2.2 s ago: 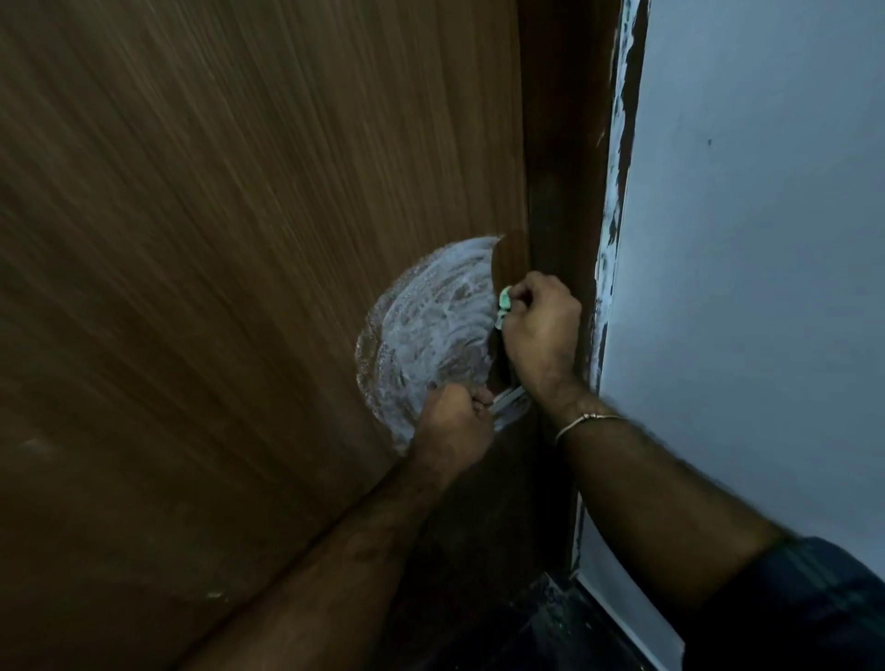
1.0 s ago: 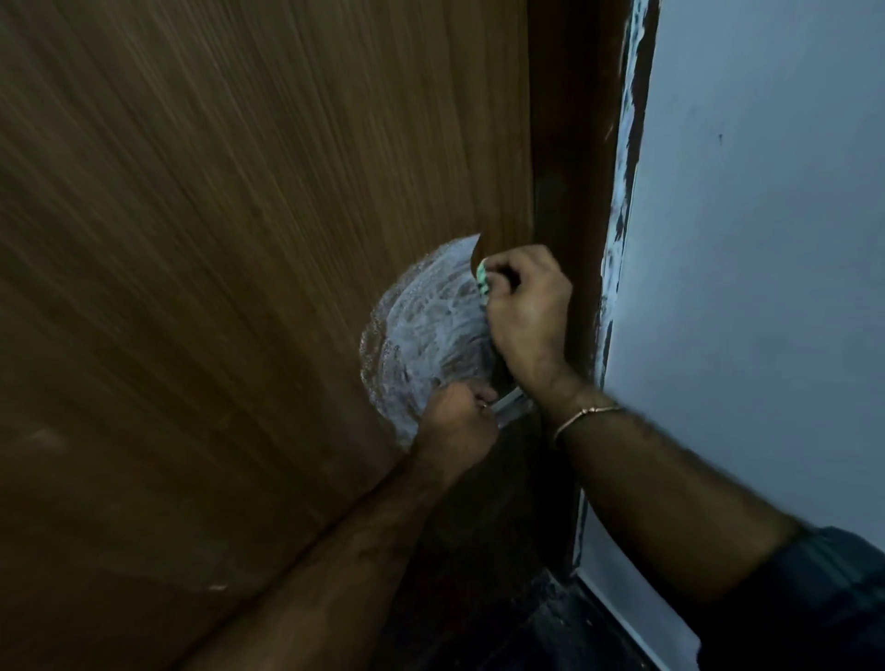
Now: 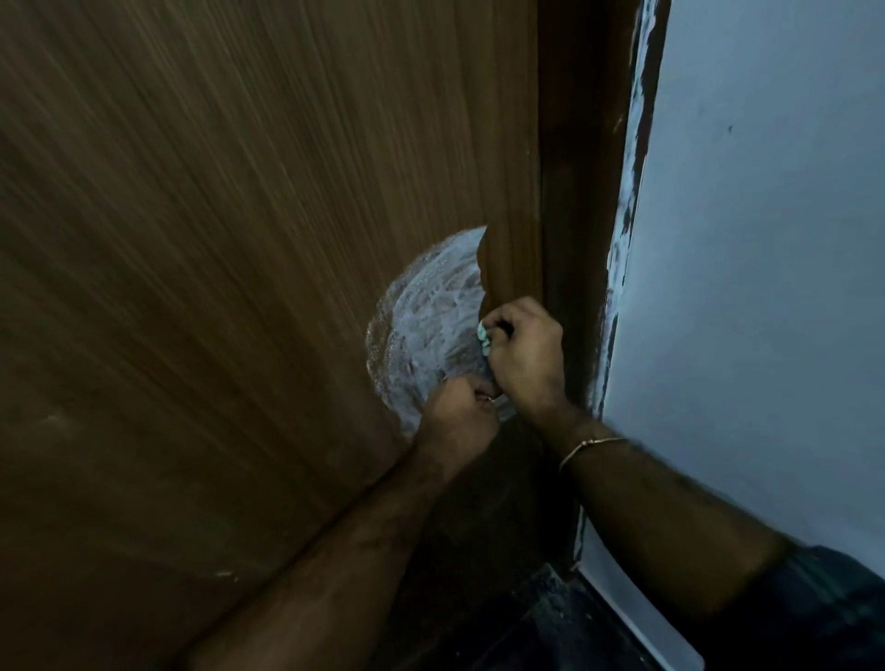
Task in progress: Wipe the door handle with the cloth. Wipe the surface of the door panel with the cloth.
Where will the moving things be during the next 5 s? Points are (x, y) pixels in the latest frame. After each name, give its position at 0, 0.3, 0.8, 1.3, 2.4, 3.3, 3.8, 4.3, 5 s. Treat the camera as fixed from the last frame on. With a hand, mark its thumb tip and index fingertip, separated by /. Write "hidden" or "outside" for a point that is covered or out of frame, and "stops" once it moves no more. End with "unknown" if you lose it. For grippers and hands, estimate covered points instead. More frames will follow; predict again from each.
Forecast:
small green cloth: (484, 338) (507, 365) (522, 375) (526, 394) (514, 402) (522, 382) (510, 375) (523, 344) (464, 273)
left hand: (479, 403)/(499, 394) (471, 381)/(487, 374) (499, 363)/(499, 350) (492, 351)/(502, 352) (496, 356)/(498, 334) (506, 360)/(498, 329) (511, 378)/(517, 354) (490, 360)/(486, 347) (444, 297)/(444, 267)
right hand: (499, 330)/(486, 327) (516, 355)/(519, 339) (548, 383)/(548, 362) (560, 403)/(557, 398) (525, 381)/(496, 370) (546, 348)/(559, 337) (525, 376)/(515, 354) (528, 328)/(532, 319) (478, 265)/(471, 254)

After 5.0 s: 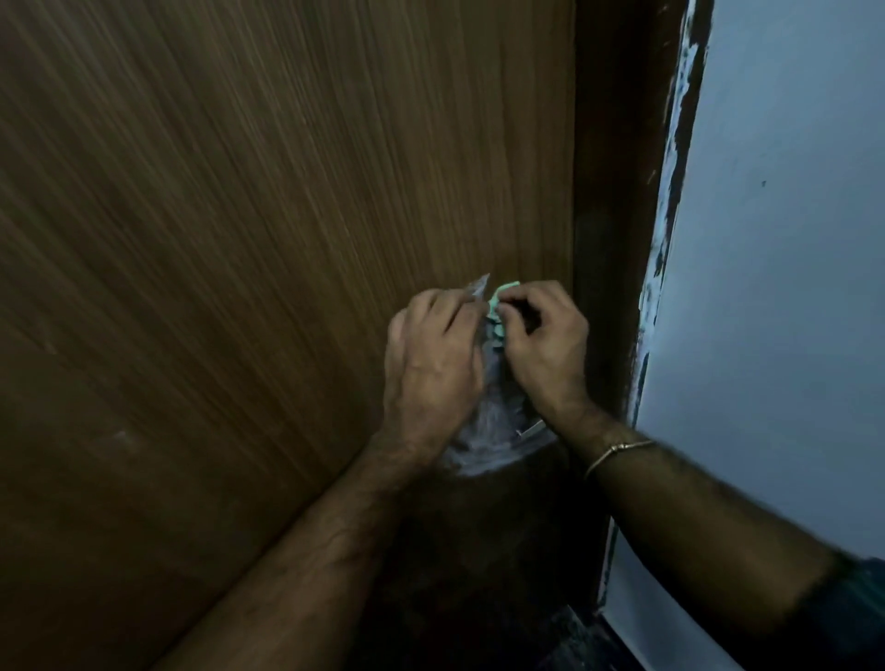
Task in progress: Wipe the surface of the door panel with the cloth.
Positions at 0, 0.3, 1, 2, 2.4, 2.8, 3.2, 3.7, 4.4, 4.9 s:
small green cloth: (498, 309) (493, 307) (453, 296) (476, 347) (441, 333) (417, 348) (410, 398) (425, 404) (458, 370) (507, 358)
left hand: (480, 333)/(480, 303) (451, 335)/(452, 285) (423, 351)/(419, 294) (400, 350)/(409, 295) (395, 357)/(397, 307) (386, 383)/(390, 329) (388, 386)/(390, 334) (383, 391)/(391, 341) (384, 418)/(400, 364) (385, 417)/(401, 365)
right hand: (511, 302)/(505, 291) (506, 298)/(500, 286) (471, 299)/(462, 288) (490, 344)/(483, 332) (461, 331)/(452, 321) (430, 349)/(421, 340) (426, 390)/(413, 382) (442, 395)/(433, 386) (468, 373)/(462, 359) (518, 361)/(515, 346)

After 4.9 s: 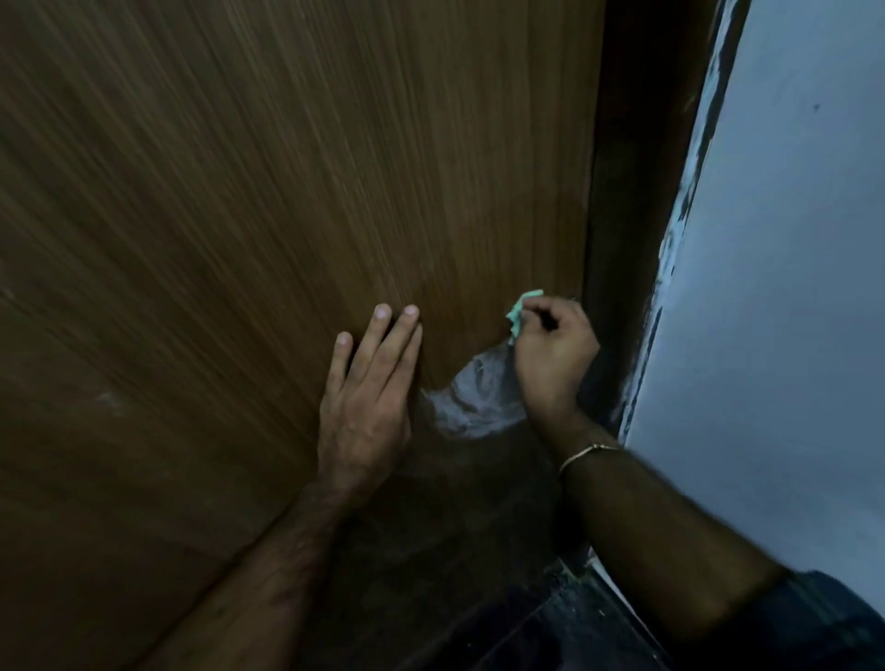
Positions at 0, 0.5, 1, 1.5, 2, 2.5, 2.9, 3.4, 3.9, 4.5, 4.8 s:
small green cloth: (519, 314) (477, 371) (449, 386) (436, 401) (425, 382) (440, 396) (469, 396) hidden hidden (468, 425) (472, 427)
right hand: (530, 317)/(527, 301) (491, 370)/(482, 357) (465, 384)/(456, 374) (452, 399)/(442, 391) (431, 401)/(424, 389) (453, 410)/(446, 395) (467, 411)/(468, 394) unknown

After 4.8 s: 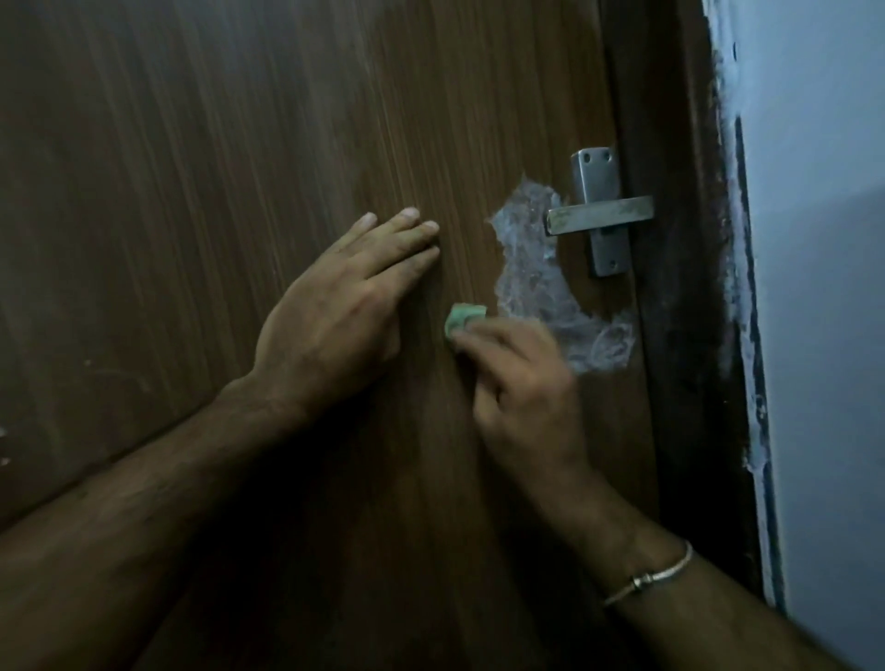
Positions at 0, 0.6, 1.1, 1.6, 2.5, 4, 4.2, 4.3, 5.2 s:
small green cloth: (465, 321) (511, 341) (549, 364) (629, 308) (558, 300) (501, 220) (531, 240) (535, 232) (544, 184)
left hand: (395, 289)/(428, 237) (416, 306)/(446, 257) (442, 317)/(459, 268) (443, 315)/(460, 266) (443, 320)/(463, 273) (448, 323)/(460, 274) stops
right hand: (486, 358)/(464, 325) (528, 371)/(507, 346) (563, 390)/(544, 368) (619, 352)/(621, 310) (571, 343)/(550, 313) (497, 276)/(495, 231) (530, 287)/(530, 247) (526, 284)/(534, 243) (510, 241)/(539, 193)

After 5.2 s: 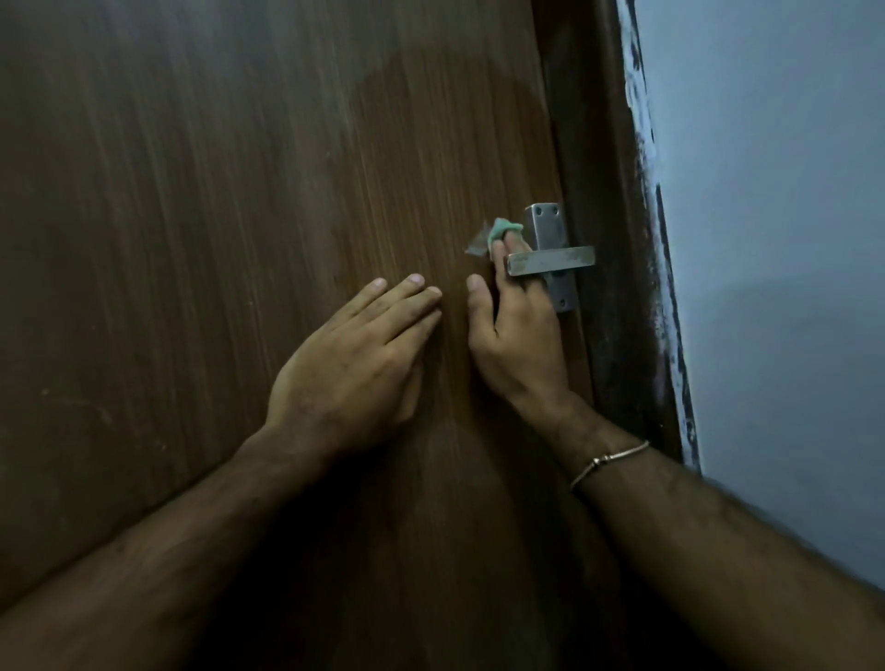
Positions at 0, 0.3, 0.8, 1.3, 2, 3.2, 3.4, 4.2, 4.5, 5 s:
small green cloth: (503, 232) (505, 236) (504, 209) (530, 344) (607, 291) (563, 154) (556, 131) (594, 336) (491, 349) (382, 83)
right hand: (474, 281)/(499, 239) (477, 288)/(497, 248) (454, 251)/(491, 211) (534, 363)/(525, 346) (610, 344)/(607, 320) unknown

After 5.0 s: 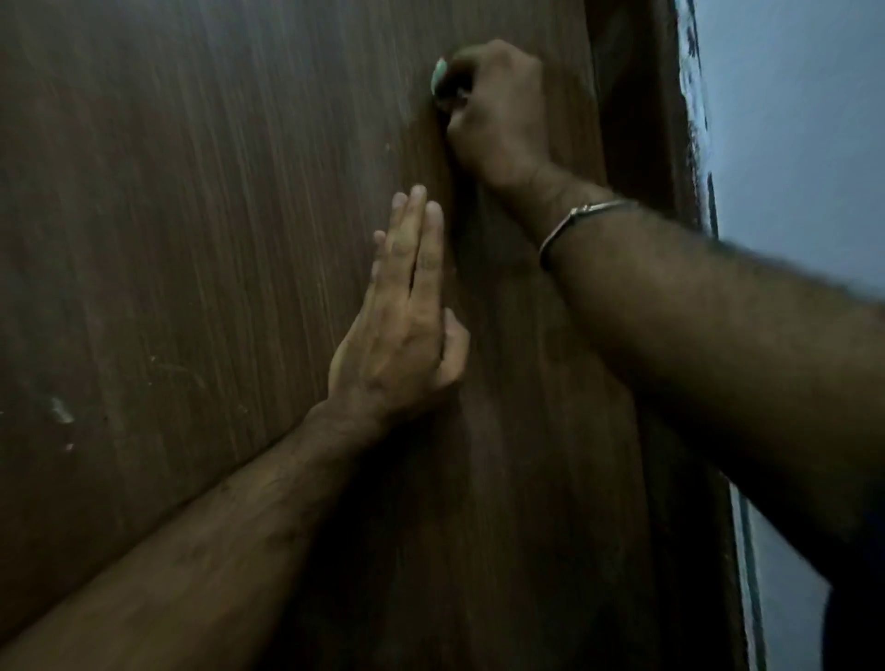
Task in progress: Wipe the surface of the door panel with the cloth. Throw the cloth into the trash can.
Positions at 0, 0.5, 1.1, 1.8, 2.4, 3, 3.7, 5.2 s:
small green cloth: (440, 78) (481, 348) (536, 353) (446, 111) (509, 112) outside (687, 25) hidden
left hand: (449, 312)/(423, 208) (458, 321)/(449, 223) (468, 328)/(462, 252) (473, 263)/(447, 189) (496, 105)/(486, 69) outside (671, 11)/(670, 9) unknown
right hand: (456, 91)/(442, 79) (499, 380)/(481, 370) (548, 374)/(533, 357) (458, 128)/(445, 114) (511, 115)/(505, 111) outside (707, 11)/(709, 39) unknown

